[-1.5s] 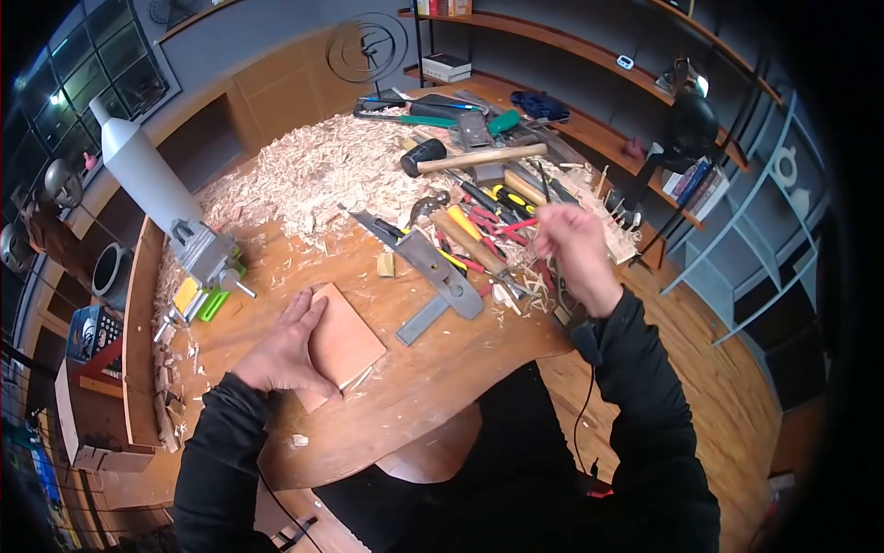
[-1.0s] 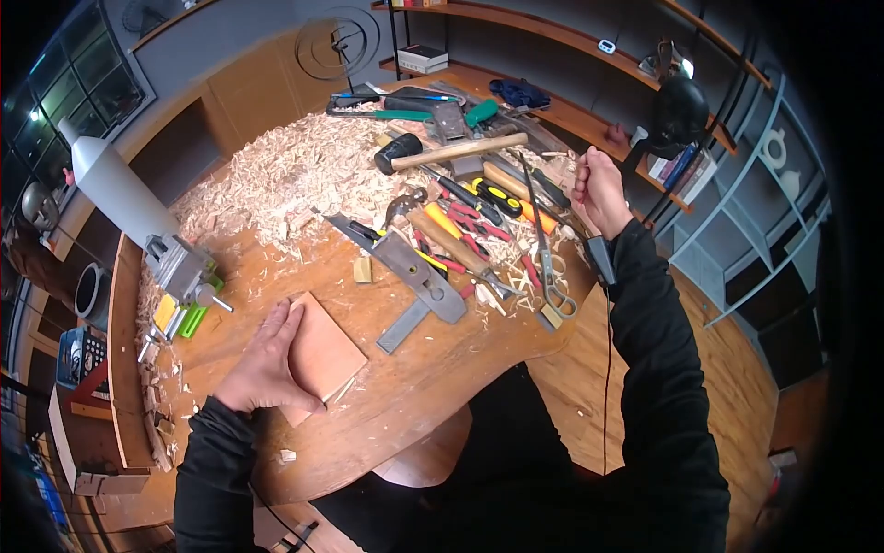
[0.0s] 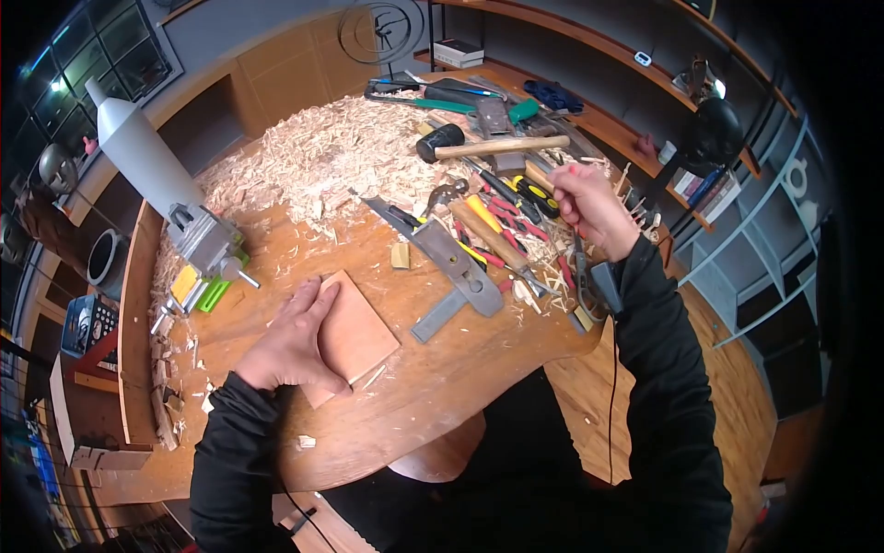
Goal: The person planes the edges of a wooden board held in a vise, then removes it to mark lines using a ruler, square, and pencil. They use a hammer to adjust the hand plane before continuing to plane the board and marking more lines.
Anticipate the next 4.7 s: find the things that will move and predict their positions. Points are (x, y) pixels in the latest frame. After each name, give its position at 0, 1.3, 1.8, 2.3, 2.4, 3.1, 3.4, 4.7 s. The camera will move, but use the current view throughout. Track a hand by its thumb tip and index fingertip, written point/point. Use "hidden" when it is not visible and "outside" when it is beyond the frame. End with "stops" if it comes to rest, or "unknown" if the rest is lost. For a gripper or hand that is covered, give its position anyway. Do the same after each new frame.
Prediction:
red pencil: hidden (458, 232) (499, 212) (489, 230) (486, 234) (571, 192) (568, 182) (528, 113)
small wooden hand plane: (457, 265) (461, 249) (498, 237) (486, 248) (487, 254) (564, 210) (562, 199) (515, 118)
right hand: (554, 173)/(554, 178) (450, 256)/(467, 242) (484, 234)/(498, 231) (473, 256)/(485, 245) (471, 260)/(482, 254) (556, 211)/(564, 211) (551, 200)/(562, 203) (529, 131)/(535, 118)

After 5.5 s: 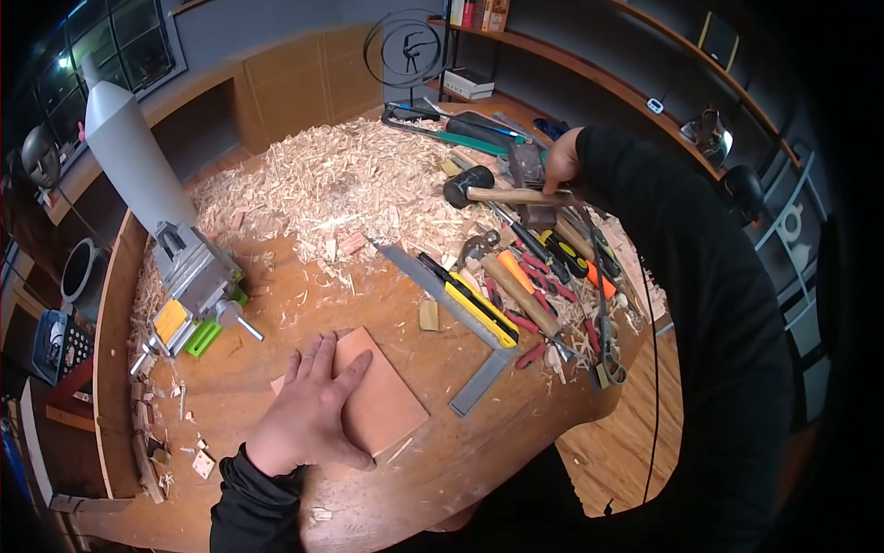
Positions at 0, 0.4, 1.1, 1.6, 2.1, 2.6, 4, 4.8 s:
hand plane with wooden crossbar handle: (530, 185) (530, 185) (530, 185) (530, 185) (530, 185) (534, 184) (511, 165) (500, 119)
right hand: (540, 193)/(554, 194) (537, 198)/(546, 191) (543, 188)/(558, 196) (548, 193)/(537, 188) (537, 191)/(560, 190) (535, 185)/(553, 193) (514, 175)/(521, 153) (534, 137)/(526, 113)

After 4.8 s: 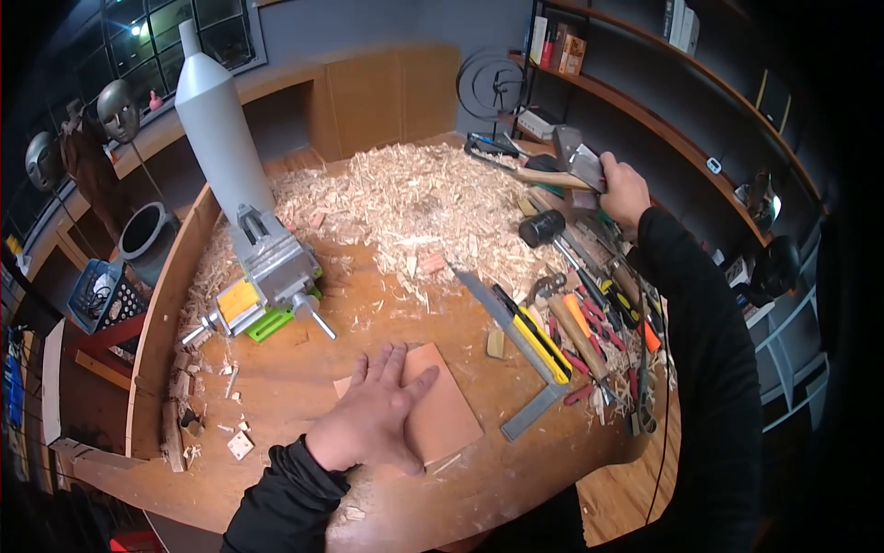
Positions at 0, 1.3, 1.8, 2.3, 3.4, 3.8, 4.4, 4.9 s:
metal try square: (514, 332) (514, 332) (514, 332) (514, 332) (514, 332) (514, 332) (514, 332) (521, 358)
red pencil: hidden hidden hidden hidden (551, 450) (561, 466) hidden hidden
hand plane with wooden crossbar handle: (580, 169) (496, 185) (494, 184) (500, 188) stops
right hand: (608, 190)/(604, 167) (513, 187)/(516, 172) (490, 176)/(506, 171) (516, 152)/(529, 164) (537, 446)/(528, 448) (567, 438)/(553, 465) (540, 416)/(532, 409) (558, 404)/(563, 400)

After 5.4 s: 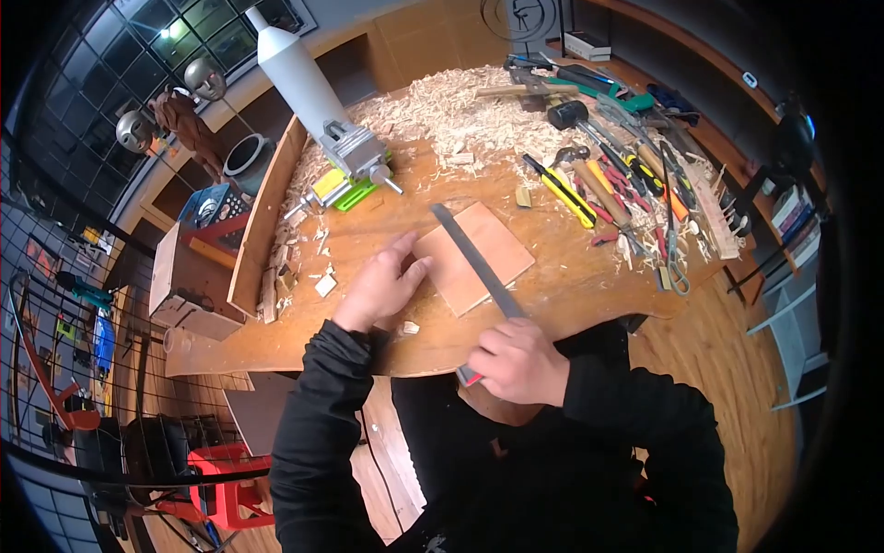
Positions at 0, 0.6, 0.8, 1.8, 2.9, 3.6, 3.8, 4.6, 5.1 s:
square wooden board: (474, 257) (478, 256) (474, 263) (453, 252) (403, 215) (406, 226) (406, 220) (458, 273) (460, 255)
metal try square: (486, 276) (495, 274) (504, 277) (491, 266) (549, 224) (551, 231) (551, 234) (506, 261) (500, 279)
red pencil: (474, 379) (495, 376) (504, 381) (513, 365) hidden hidden hidden (581, 343) (553, 362)
left hand: (431, 270)/(412, 235) (475, 310)/(440, 226) (457, 320)/(434, 230) (472, 295)/(412, 227) (326, 207)/(404, 189) (325, 217)/(390, 200) (335, 228)/(394, 207) (443, 334)/(415, 246) (440, 307)/(418, 228)
right hand: (480, 368)/(488, 363) (503, 367)/(497, 358) (513, 369)/(505, 358) (520, 355)/(510, 348) (618, 262)/(618, 248) (616, 264)/(613, 253) (614, 268)/(614, 255) (558, 315)/(561, 300) (533, 341)/(535, 316)

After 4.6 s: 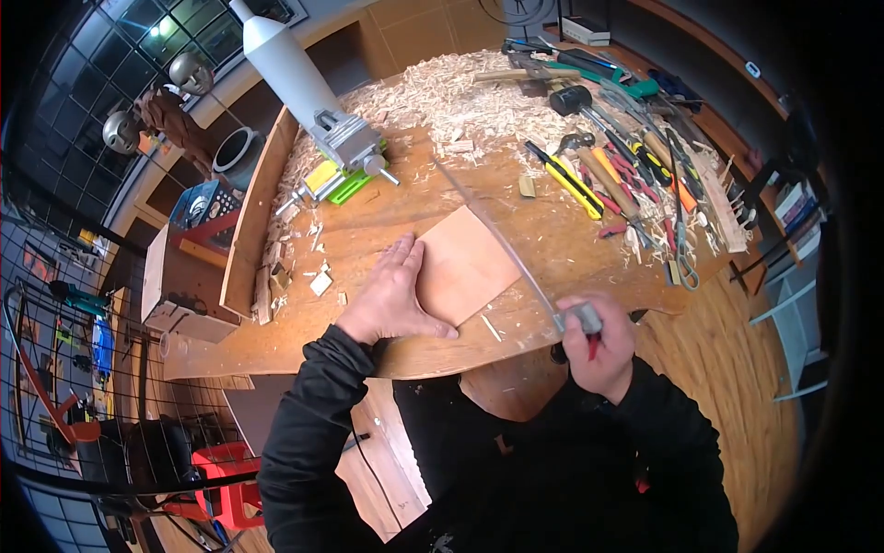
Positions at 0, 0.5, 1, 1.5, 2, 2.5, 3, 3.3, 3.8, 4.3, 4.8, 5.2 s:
square wooden board: (460, 268) (461, 249) (480, 259) (473, 255) (473, 255) (473, 255) (473, 255) (473, 255) (473, 255) (471, 258) (457, 269) (447, 263)
metal try square: (511, 257) (503, 277) (510, 279) (484, 285) (475, 284) (473, 281) (473, 280) (474, 278) (472, 274) (471, 273) (484, 281) (510, 271)
red pencil: (593, 347) (562, 366) (554, 380) (466, 398) (453, 394) (475, 381) (502, 325) (509, 321) (505, 325) (503, 326) (528, 318) (572, 312)
left hand: (445, 334)/(413, 240) (442, 305)/(416, 221) (456, 320)/(429, 224) (448, 323)/(417, 231) (451, 322)/(446, 245) (452, 321)/(448, 245) (451, 322)/(448, 243) (450, 319)/(440, 233) (450, 319)/(426, 232) (449, 320)/(423, 230) (422, 321)/(417, 235) (442, 296)/(408, 231)
right hand: (568, 317)/(572, 301) (541, 343)/(544, 318) (536, 356)/(541, 334) (480, 386)/(471, 375) (471, 383)/(463, 373) (470, 381)/(474, 358) (494, 330)/(514, 318) (499, 325)/(516, 316) (492, 327)/(507, 311) (492, 328)/(508, 313) (520, 327)/(520, 310) (559, 319)/(557, 298)

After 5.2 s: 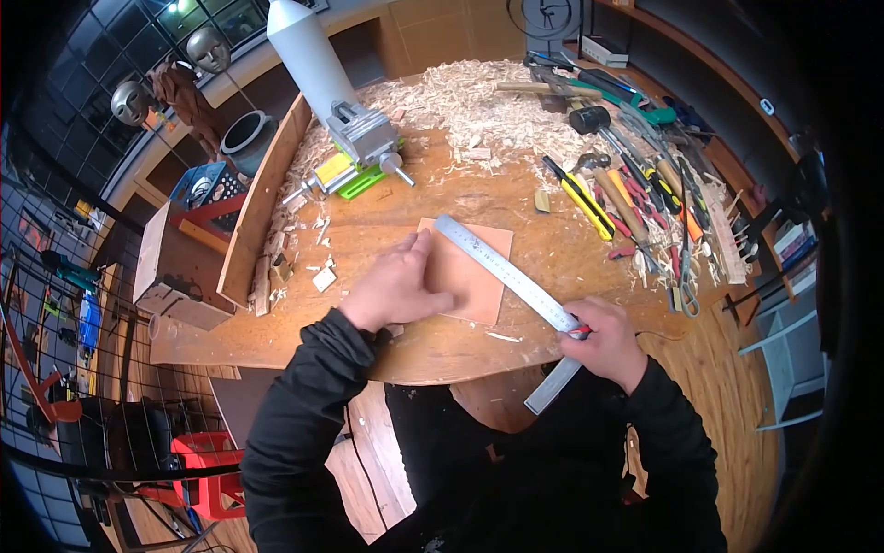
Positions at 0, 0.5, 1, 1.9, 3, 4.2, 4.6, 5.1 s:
square wooden board: (460, 271) (456, 283) stops
metal try square: (522, 285) (532, 296) (518, 311) stops
red pencil: (580, 330) (586, 346) (555, 379) stops
left hand: (452, 303)/(422, 234) (440, 326)/(442, 224) (467, 333)/(465, 236) (474, 310)/(473, 233) (492, 299)/(473, 236) stops
right hand: (566, 336)/(566, 315) (573, 349)/(573, 327) (544, 375)/(553, 358) (528, 380)/(539, 340) (531, 381)/(540, 339) stops

